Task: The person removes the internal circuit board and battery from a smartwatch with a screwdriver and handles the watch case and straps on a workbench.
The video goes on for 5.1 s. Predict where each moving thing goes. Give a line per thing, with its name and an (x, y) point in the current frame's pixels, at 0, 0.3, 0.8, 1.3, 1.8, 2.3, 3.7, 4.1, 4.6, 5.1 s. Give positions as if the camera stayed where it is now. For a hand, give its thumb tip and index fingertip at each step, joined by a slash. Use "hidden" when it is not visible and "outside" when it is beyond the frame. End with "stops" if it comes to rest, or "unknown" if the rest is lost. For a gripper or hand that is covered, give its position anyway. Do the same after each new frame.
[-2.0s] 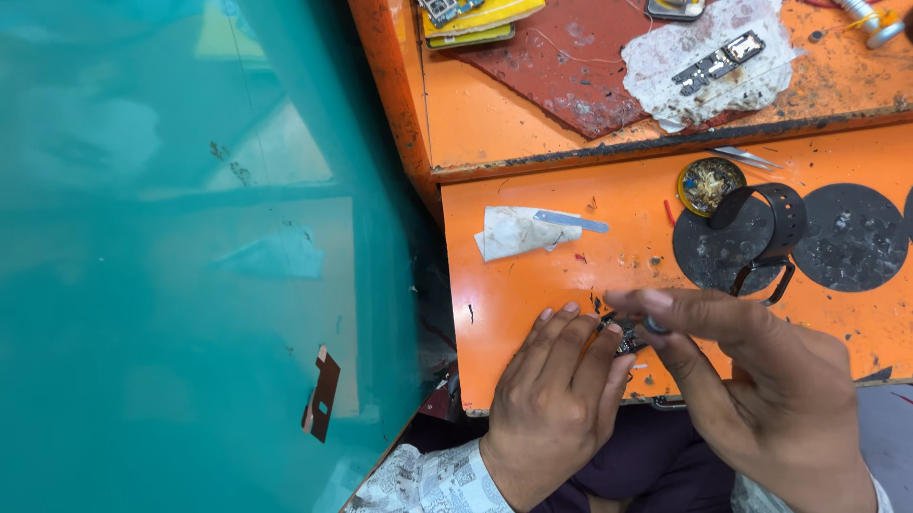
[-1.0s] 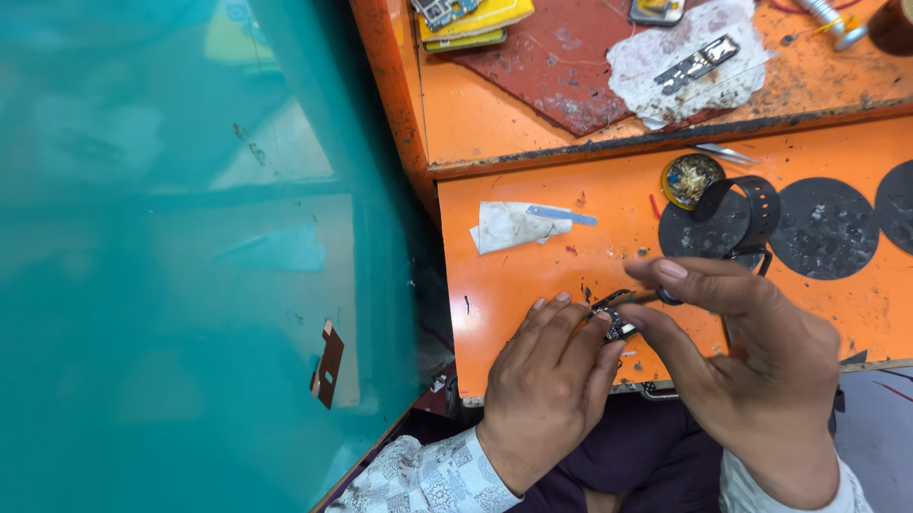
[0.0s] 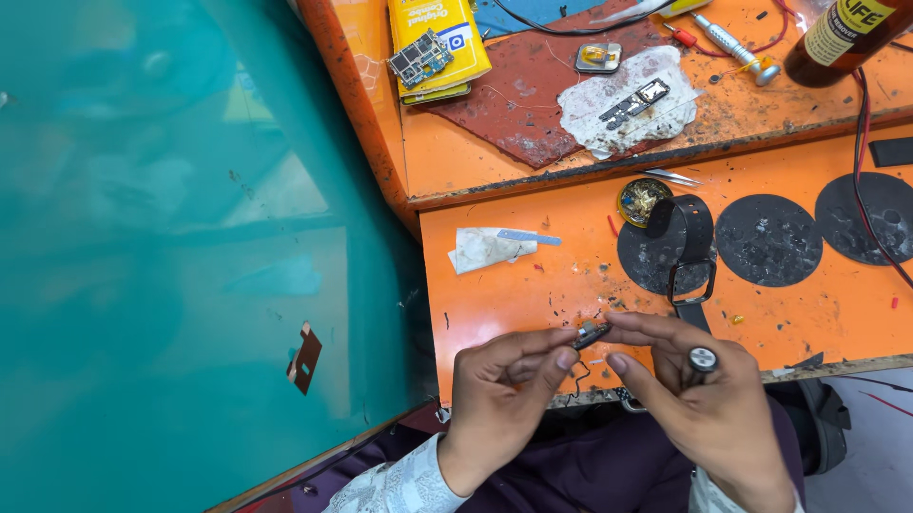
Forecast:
black smartwatch case: (591, 335) (583, 337) (582, 337) (576, 340) (576, 340) (580, 341) (568, 340) (563, 335) (567, 347) (565, 353)
black precision screwdriver with silver cap: (699, 365) (688, 352) (692, 352) (689, 360) (688, 359) (674, 352) (642, 404) (660, 391) (692, 365) (695, 369)
left hand: (572, 356)/(572, 329) (549, 336)/(572, 325) (554, 338)/(567, 324) (567, 352)/(563, 335) (567, 354)/(562, 331) (573, 357)/(567, 334) (546, 357)/(552, 317) (542, 348)/(550, 315) (547, 354)/(556, 322) (548, 356)/(557, 319)
right hand: (619, 360)/(616, 317) (613, 353)/(609, 320) (610, 356)/(608, 325) (611, 360)/(606, 331) (610, 359)/(603, 333) (599, 352)/(610, 344) (585, 357)/(608, 360) (596, 351)/(615, 354) (629, 353)/(618, 310) (614, 359)/(612, 340)

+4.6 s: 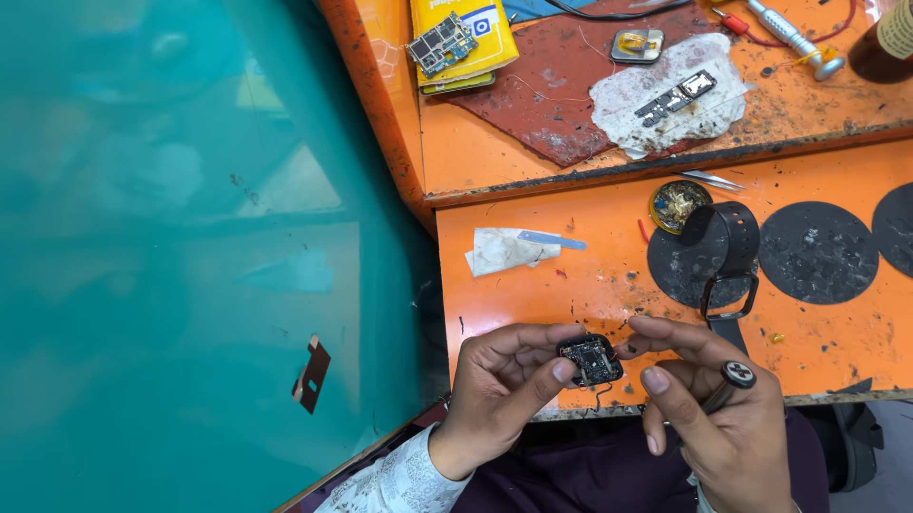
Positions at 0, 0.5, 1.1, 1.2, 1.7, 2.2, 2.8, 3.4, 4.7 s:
black smartwatch case: (589, 361) (587, 367) (578, 376) (578, 375) (580, 377) (577, 381) (571, 374) (574, 377) (574, 384)
black precision screwdriver with silver cap: (725, 388) (727, 392) (719, 408) (718, 408) (717, 378) (710, 375) (707, 380) (695, 374) (694, 391)
left hand: (567, 367)/(578, 332) (568, 369)/(579, 330) (569, 378)/(580, 345) (569, 379)/(580, 346) (572, 382)/(586, 351) (574, 383)/(586, 357) (574, 378)/(575, 348) (576, 384)/(581, 354) (581, 391)/(587, 356)
right hand: (654, 369)/(645, 323) (637, 375)/(637, 355) (623, 391)/(631, 371) (622, 394)/(630, 374) (638, 374)/(631, 360) (640, 374)/(627, 358) (638, 370)/(630, 340) (623, 377)/(615, 367) (615, 395)/(607, 375)

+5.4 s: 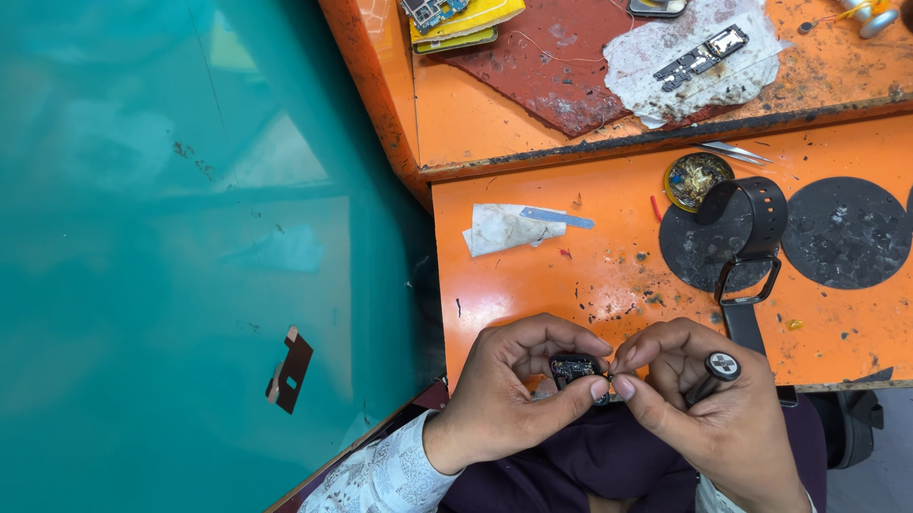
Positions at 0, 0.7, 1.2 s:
black precision screwdriver with silver cap: (712, 378) (703, 372) (693, 370)

